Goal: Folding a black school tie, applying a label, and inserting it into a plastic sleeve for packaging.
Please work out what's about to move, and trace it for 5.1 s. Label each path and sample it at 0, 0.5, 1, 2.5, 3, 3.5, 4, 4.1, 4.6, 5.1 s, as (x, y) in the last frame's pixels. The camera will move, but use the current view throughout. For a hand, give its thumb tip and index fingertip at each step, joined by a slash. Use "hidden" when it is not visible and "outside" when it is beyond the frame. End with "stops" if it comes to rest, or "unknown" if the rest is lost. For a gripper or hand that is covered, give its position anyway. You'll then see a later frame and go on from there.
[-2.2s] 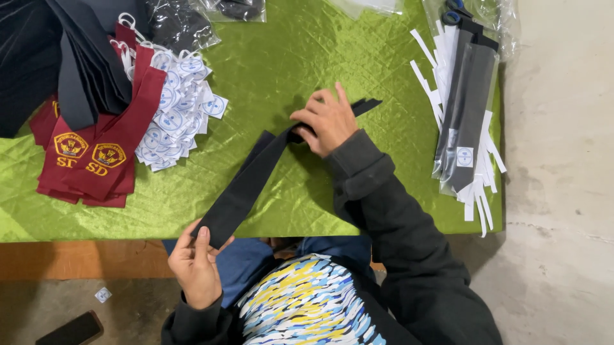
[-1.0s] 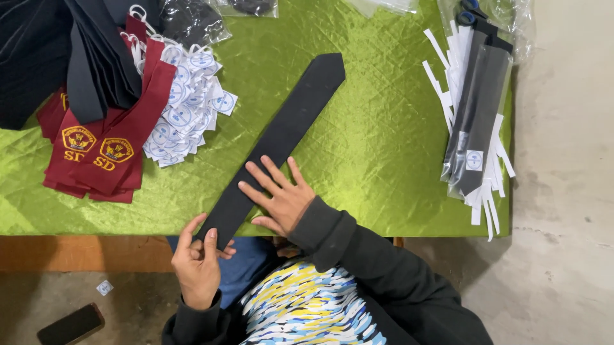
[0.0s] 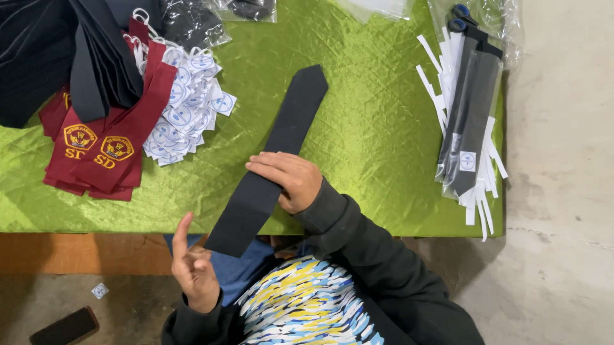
black school tie: (272, 163) (321, 124) (307, 121) (307, 120) (312, 122) (306, 120) (309, 117) (307, 118) (264, 153) (268, 150)
left hand: (201, 258)/(185, 217) (275, 208)/(238, 158) (238, 184)/(222, 161) (262, 195)/(258, 179) (260, 197)/(256, 181) (342, 167)/(322, 132) (351, 163)/(328, 130) (349, 163)/(329, 131) (332, 166)/(316, 143) (330, 172)/(319, 152)
right hand: (272, 180)/(249, 166) (342, 86)/(325, 72) (360, 71)/(362, 54) (370, 66)/(399, 46) (382, 66)/(390, 58) (378, 63)/(386, 54) (351, 81)/(369, 69) (326, 95)/(337, 80) (270, 169)/(248, 149) (284, 153)/(257, 130)

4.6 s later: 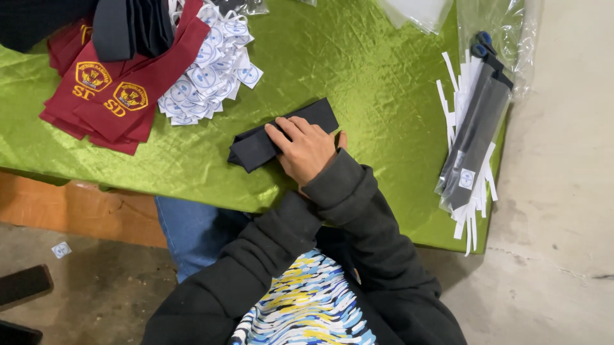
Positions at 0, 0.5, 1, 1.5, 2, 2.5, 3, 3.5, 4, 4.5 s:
black school tie: (283, 134) (285, 132) (335, 109) (333, 111) (328, 111) (329, 111) (334, 111) (332, 110) (337, 111) (332, 112)
left hand: (348, 160)/(336, 134) (344, 165)/(337, 143) (353, 168)/(347, 134) (353, 163)/(352, 134) (351, 156)/(347, 128) (354, 158)/(353, 129) (355, 156)/(351, 119) (360, 136)/(348, 103) (358, 144)/(350, 110) (359, 146)/(351, 111)
right hand: (283, 152)/(268, 127) (297, 139)/(277, 110) (403, 69)/(395, 55) (402, 75)/(428, 62) (392, 100)/(393, 74) (420, 83)/(415, 66) (430, 80)/(422, 65) (425, 81)/(419, 67) (381, 101)/(384, 75) (375, 99)/(395, 73)

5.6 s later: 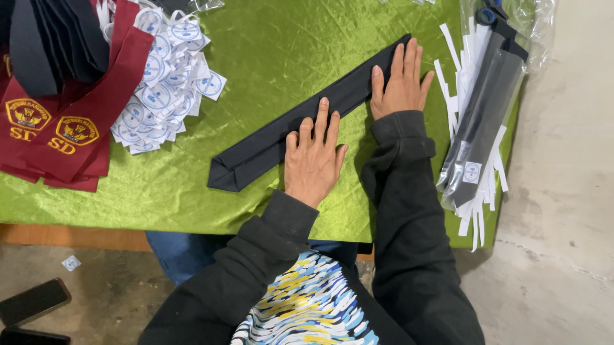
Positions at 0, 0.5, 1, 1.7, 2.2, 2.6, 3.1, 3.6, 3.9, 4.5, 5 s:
black school tie: (315, 112) (315, 111) (320, 109) (327, 106) (326, 107) (329, 108) (269, 157) (248, 171) (253, 164) (345, 115) (288, 132)
left hand: (345, 145)/(335, 111) (345, 145)/(335, 112) (345, 147)/(334, 114) (250, 160)/(244, 144) (253, 176)/(248, 161) (250, 187)/(243, 165) (244, 191)/(231, 170) (203, 198)/(181, 175) (210, 190)/(197, 170) (256, 185)/(274, 158) (297, 167)/(292, 133)
right hand: (376, 67)/(402, 43) (386, 56)/(422, 36) (389, 56)/(421, 38) (389, 59)/(400, 49) (388, 57)/(404, 41) (385, 61)/(418, 38) (292, 151)/(280, 149) (223, 236)/(224, 186) (291, 141)/(303, 115) (338, 182)/(319, 181) (338, 156)/(325, 135)

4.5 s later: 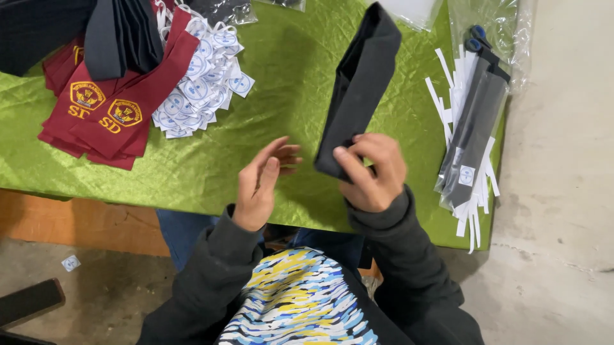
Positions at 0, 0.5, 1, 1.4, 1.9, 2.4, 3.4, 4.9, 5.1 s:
black school tie: (357, 94) (301, 125) (309, 130) (309, 133) (326, 128) (332, 123) (354, 112) (322, 126) (320, 125)
left hand: (273, 162)/(289, 141) (307, 156)/(304, 125) (311, 166)/(303, 123) (307, 102)/(310, 87) (317, 124)/(331, 103) (322, 145)/(323, 102) (334, 168)/(329, 143) (304, 183)/(294, 157) (329, 187)/(331, 156)
right hand: (349, 154)/(333, 151) (347, 140)/(335, 123) (300, 131)/(305, 121) (301, 133)/(304, 121) (339, 89)/(343, 80) (349, 84)/(353, 78) (369, 77)/(377, 78) (325, 88)/(337, 73) (323, 88)/(336, 70)

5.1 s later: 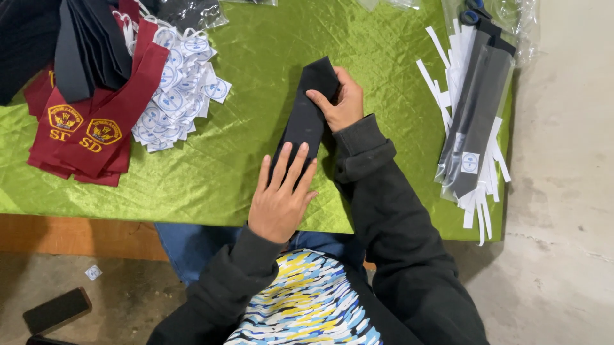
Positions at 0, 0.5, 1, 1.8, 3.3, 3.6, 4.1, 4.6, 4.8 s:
black school tie: (304, 127) (301, 119) (303, 122) (300, 127) (302, 135) (316, 138) (320, 114) (314, 107) (315, 116)
left hand: (319, 191)/(316, 160) (322, 198)/(309, 158) (322, 197)/(308, 161) (319, 209)/(305, 168) (287, 189)/(269, 159) (299, 156)/(281, 138) (325, 126)/(324, 100) (314, 117)/(319, 104) (316, 124)/(321, 115)
right hand: (305, 88)/(317, 68) (297, 143)/(284, 121) (279, 161)/(274, 117) (290, 104)/(298, 67) (316, 178)/(338, 146) (319, 183)/(336, 150) (325, 148)/(332, 122) (308, 92)/(312, 107) (331, 90)/(329, 108)

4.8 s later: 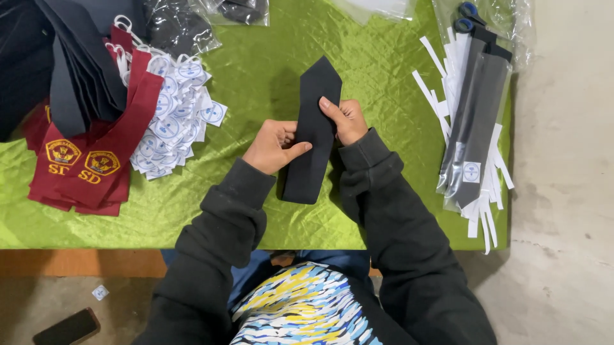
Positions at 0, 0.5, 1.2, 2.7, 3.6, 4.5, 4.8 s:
black school tie: (313, 131) (316, 133) (321, 111) (323, 128) (327, 131) (305, 117) (318, 109)
left hand: (313, 142)/(318, 132) (317, 141)/(322, 136) (324, 156)/(316, 107) (318, 206)/(301, 163) (315, 202)/(288, 169) (306, 152)/(300, 133) (326, 170)/(312, 130)
right hand: (327, 103)/(326, 121) (333, 97)/(327, 123) (321, 102)/(320, 116) (322, 105)/(325, 95) (332, 102)/(328, 98) (306, 122)/(307, 94) (313, 114)/(314, 101)

